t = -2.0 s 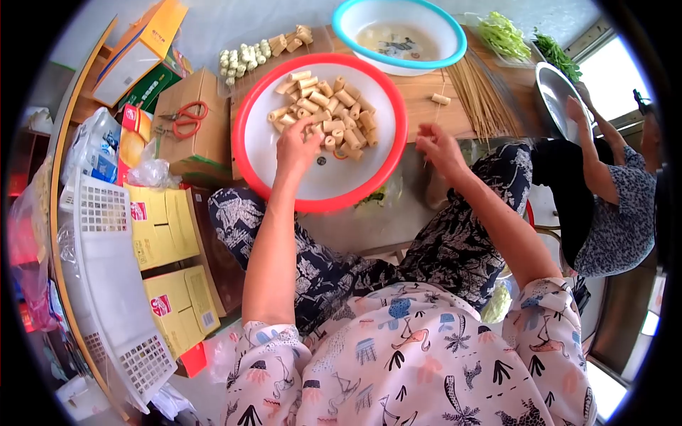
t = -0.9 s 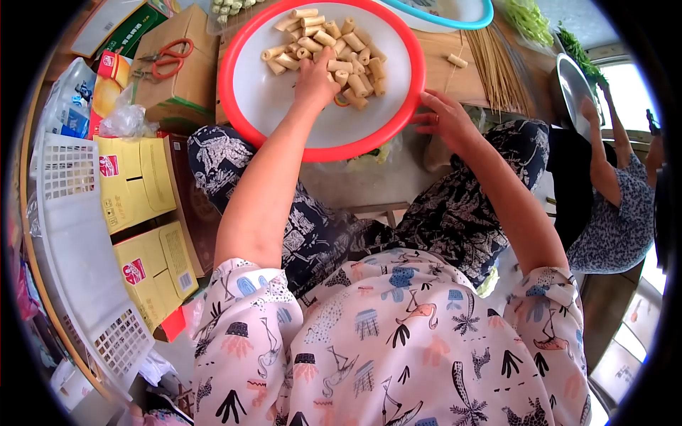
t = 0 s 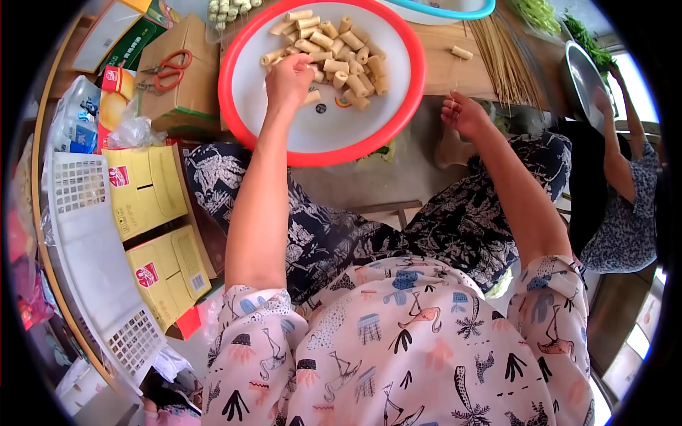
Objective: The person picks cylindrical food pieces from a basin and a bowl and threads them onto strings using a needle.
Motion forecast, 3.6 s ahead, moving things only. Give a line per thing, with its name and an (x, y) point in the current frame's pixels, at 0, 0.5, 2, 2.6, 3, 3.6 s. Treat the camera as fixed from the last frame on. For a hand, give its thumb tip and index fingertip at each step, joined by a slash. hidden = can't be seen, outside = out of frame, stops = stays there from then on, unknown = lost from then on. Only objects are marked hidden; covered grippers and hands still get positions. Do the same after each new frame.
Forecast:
thin metal skewer with a food roll: (459, 62) (496, 54) (475, 8) (466, 5) stops
left hand: (315, 69)/(307, 61) (342, 87)/(334, 79) (330, 76)/(320, 55) (324, 66)/(320, 50) (315, 72)/(318, 58) (314, 89)/(314, 73)
right hand: (452, 92)/(445, 96) (495, 111)/(483, 104) (487, 33)/(469, 24) (477, 28)/(459, 21) stops

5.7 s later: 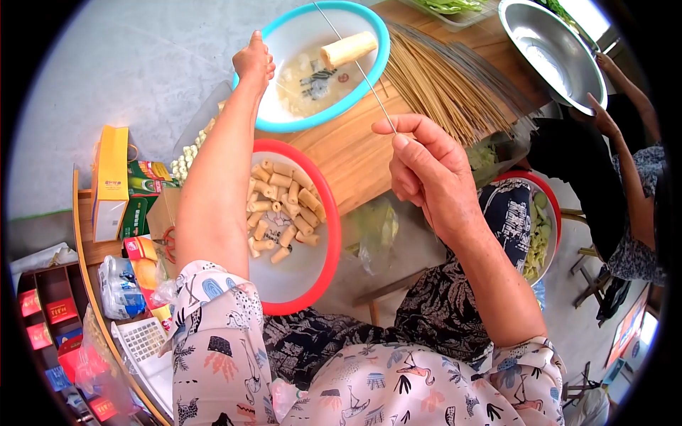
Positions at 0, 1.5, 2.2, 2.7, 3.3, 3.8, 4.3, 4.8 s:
thin metal skewer with a food roll: (355, 61) (318, 135) (328, 142) (329, 149) (304, 116) (335, 77) (358, 63) (363, 67)
handful of beige food rolls: hidden hidden (254, 223) (256, 233) (234, 220) (236, 93) (259, 67) (259, 60)
left hand: (258, 32)/(265, 51) (263, 231)/(253, 212) (253, 227)/(256, 218) (260, 243)/(258, 232) (242, 219)/(238, 207) (230, 67)/(236, 79) (254, 42)/(264, 59) (266, 39)/(272, 57)
right hand: (399, 136)/(378, 133) (345, 163)/(329, 160) (342, 163)/(325, 158) (345, 167)/(327, 161) (353, 161)/(335, 162) (380, 142)/(362, 140) (402, 135)/(381, 131) (403, 134)/(382, 130)

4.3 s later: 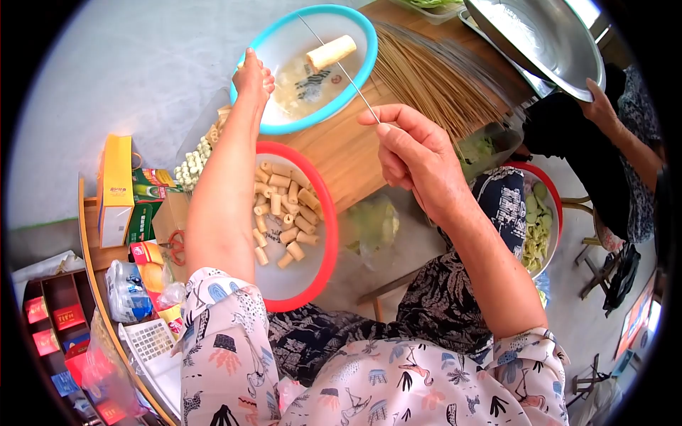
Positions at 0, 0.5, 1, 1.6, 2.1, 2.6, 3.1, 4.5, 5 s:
thin metal skewer with a food roll: (338, 62) (343, 65) (337, 122) hidden hidden hidden (321, 137) (336, 65) (335, 68)
handful of beige food rolls: (254, 72) (254, 66) (241, 156) (287, 241) hidden hidden hidden hidden hidden
handful of beige food rolls: hidden hidden hidden hidden hidden (246, 242) (249, 231) (263, 69) (270, 72)
left hand: (248, 49)/(258, 65) (259, 46)/(266, 63) (251, 141)/(252, 155) (294, 245)/(282, 245) (262, 254)/(261, 240) (259, 245)/(252, 240) (257, 230)/(245, 230) (258, 39)/(270, 56) (267, 44)/(279, 61)
right hand: (383, 125)/(363, 123) (384, 123)/(365, 122) (360, 138)/(341, 134) (336, 154)/(324, 155) (338, 153)/(325, 154) (339, 153)/(326, 152) (338, 152)/(323, 151) (378, 122)/(359, 121) (376, 124)/(358, 123)

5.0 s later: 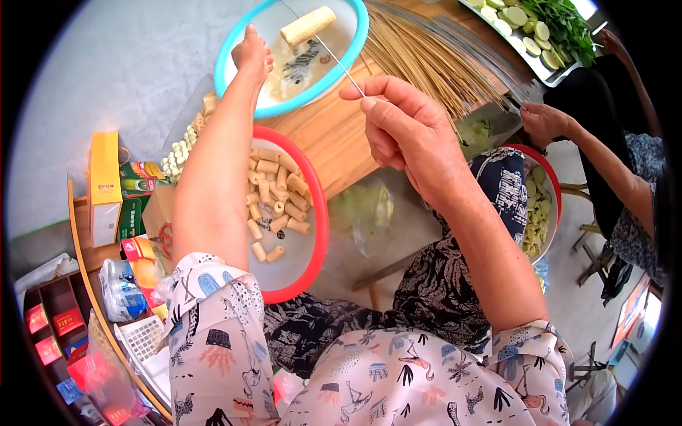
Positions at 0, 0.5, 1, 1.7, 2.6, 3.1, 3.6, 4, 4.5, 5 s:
thin metal skewer with a food roll: (319, 39) (324, 109) (308, 111) (288, 73) (320, 33) (321, 35) (343, 108) (319, 113) (320, 116) (320, 119)
handful of beige food rolls: (254, 53) (218, 188) hidden hidden hidden hidden hidden hidden hidden hidden
handful of beige food rolls: hidden hidden (292, 225) (221, 154) (266, 58) (269, 60) (270, 203) (281, 247) hidden hidden
left hand: (250, 25)/(263, 41) (218, 179)/(215, 177) (302, 233)/(302, 215) (202, 135)/(214, 134) (259, 33)/(273, 49) (266, 40)/(274, 50) (271, 175)/(278, 195) (289, 258)/(284, 239) (295, 243)/(289, 236) (302, 237)/(302, 229)
right hand: (367, 100)/(346, 100) (339, 127)/(320, 122) (329, 131)/(312, 131) (341, 120)/(321, 122) (373, 97)/(351, 96) (371, 98)/(349, 97) (356, 114)/(338, 115) (337, 127)/(317, 125) (335, 131)/(315, 128) (334, 133)/(315, 129)

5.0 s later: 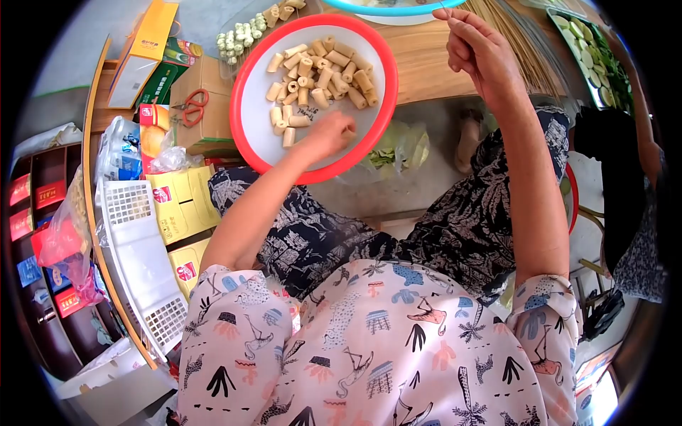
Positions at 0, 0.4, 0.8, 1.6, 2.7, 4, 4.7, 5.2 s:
thin metal skewer with a food roll: (444, 7) (444, 9) (439, 8) outside outside outside outside (439, 5)
handful of beige food rolls: hidden (334, 141) (333, 142) (340, 131) outside (323, 96) hidden hidden
left hand: (345, 134)/(349, 125) (328, 131)/(333, 122) (330, 141)/(331, 127) (343, 139)/(347, 125) outside (331, 100)/(325, 94) (368, 104)/(358, 97) (322, 139)/(326, 120)
right hand: (454, 19)/(434, 14) (453, 19)/(433, 14) (452, 18)/(436, 16) (452, 19)/(433, 16) (495, 11)/(478, 5) (453, 19)/(437, 18) (447, 21)/(428, 20) (451, 20)/(431, 16)

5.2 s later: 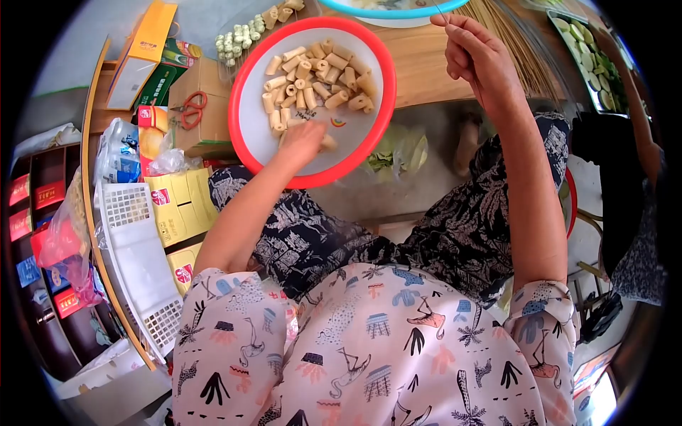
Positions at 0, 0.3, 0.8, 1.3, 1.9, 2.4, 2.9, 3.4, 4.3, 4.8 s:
thin metal skewer with a food roll: (440, 10) (439, 12) (438, 16) (438, 12) outside outside outside outside (444, 6) (441, 12)
handful of beige food rolls: (325, 141) (326, 147) (323, 148) (343, 136) (326, 16) outside outside (309, 13) hidden hidden
left hand: (320, 143)/(324, 123) (325, 145)/(327, 127) (329, 150)/(323, 133) (345, 142)/(354, 127) outside outside outside outside/(317, 14) (351, 114)/(363, 99) (360, 93)/(366, 84)

